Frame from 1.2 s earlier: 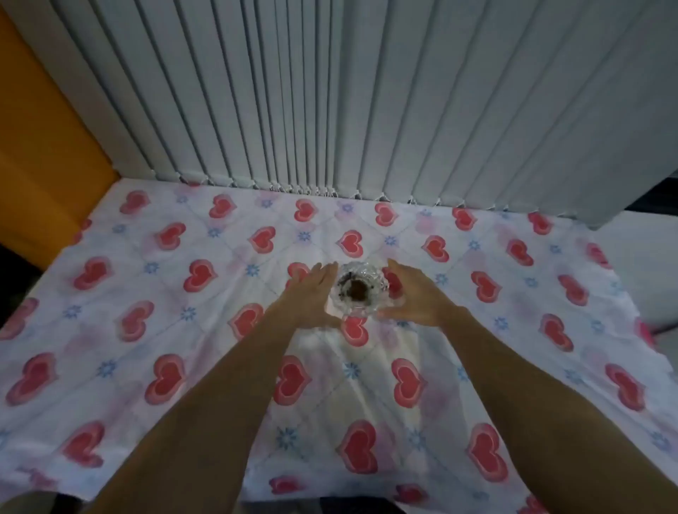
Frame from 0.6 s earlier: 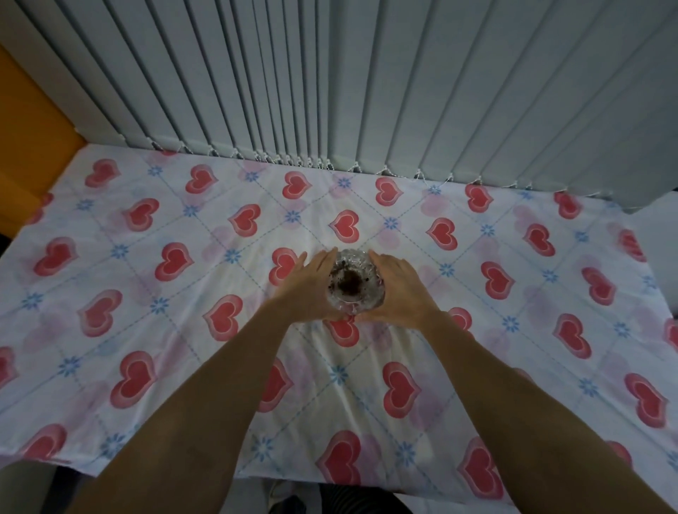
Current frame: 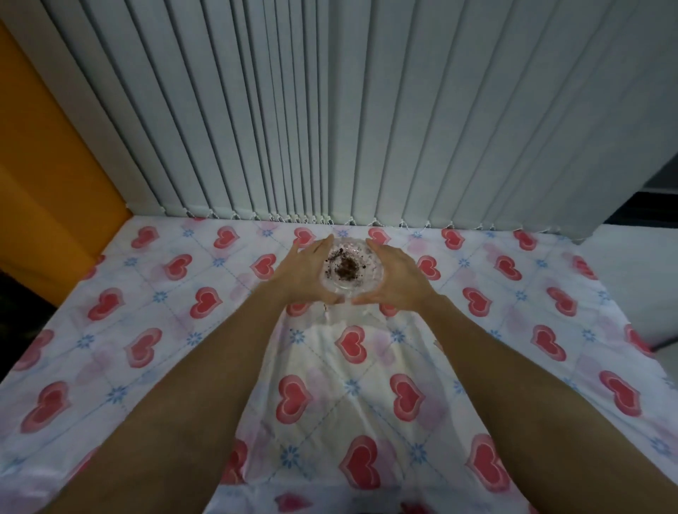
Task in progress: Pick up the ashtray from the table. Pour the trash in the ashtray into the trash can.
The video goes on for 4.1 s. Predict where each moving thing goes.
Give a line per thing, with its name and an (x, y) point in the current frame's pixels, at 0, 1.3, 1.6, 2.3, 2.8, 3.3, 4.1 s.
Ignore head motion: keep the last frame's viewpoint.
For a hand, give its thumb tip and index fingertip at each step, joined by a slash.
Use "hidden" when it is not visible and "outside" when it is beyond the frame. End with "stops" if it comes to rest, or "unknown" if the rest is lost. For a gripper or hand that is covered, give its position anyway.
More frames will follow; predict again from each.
clear glass ashtray: (351, 268) (624, 402) outside outside outside outside outside
left hand: (347, 300)/(331, 231) (586, 444)/(606, 324) outside outside outside outside outside
right hand: (348, 302)/(368, 239) (594, 451)/(670, 360) outside outside outside outside outside

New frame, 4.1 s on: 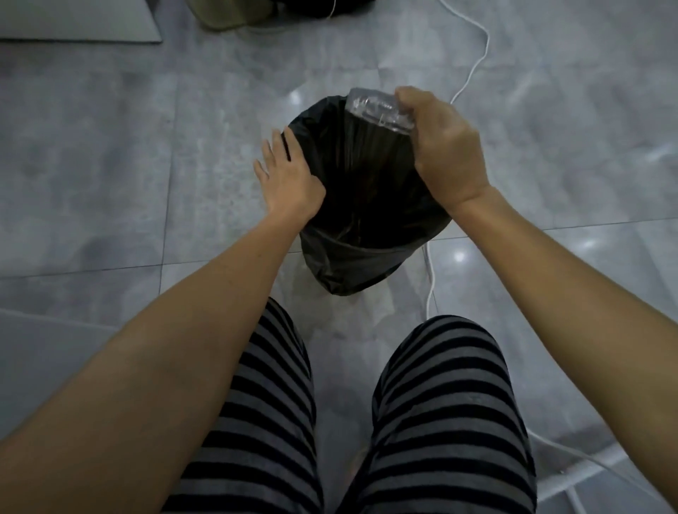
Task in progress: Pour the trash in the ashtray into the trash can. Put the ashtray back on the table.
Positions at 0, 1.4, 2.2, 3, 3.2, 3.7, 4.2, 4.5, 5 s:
clear glass ashtray: (381, 111) (394, 168) (396, 16) hidden hidden hidden hidden hidden hidden
left hand: (305, 180)/(282, 130) (361, 201)/(361, 133) (379, 111)/outside unknown
right hand: (415, 114)/(403, 92) (417, 167)/(415, 147) (389, 59)/outside unknown

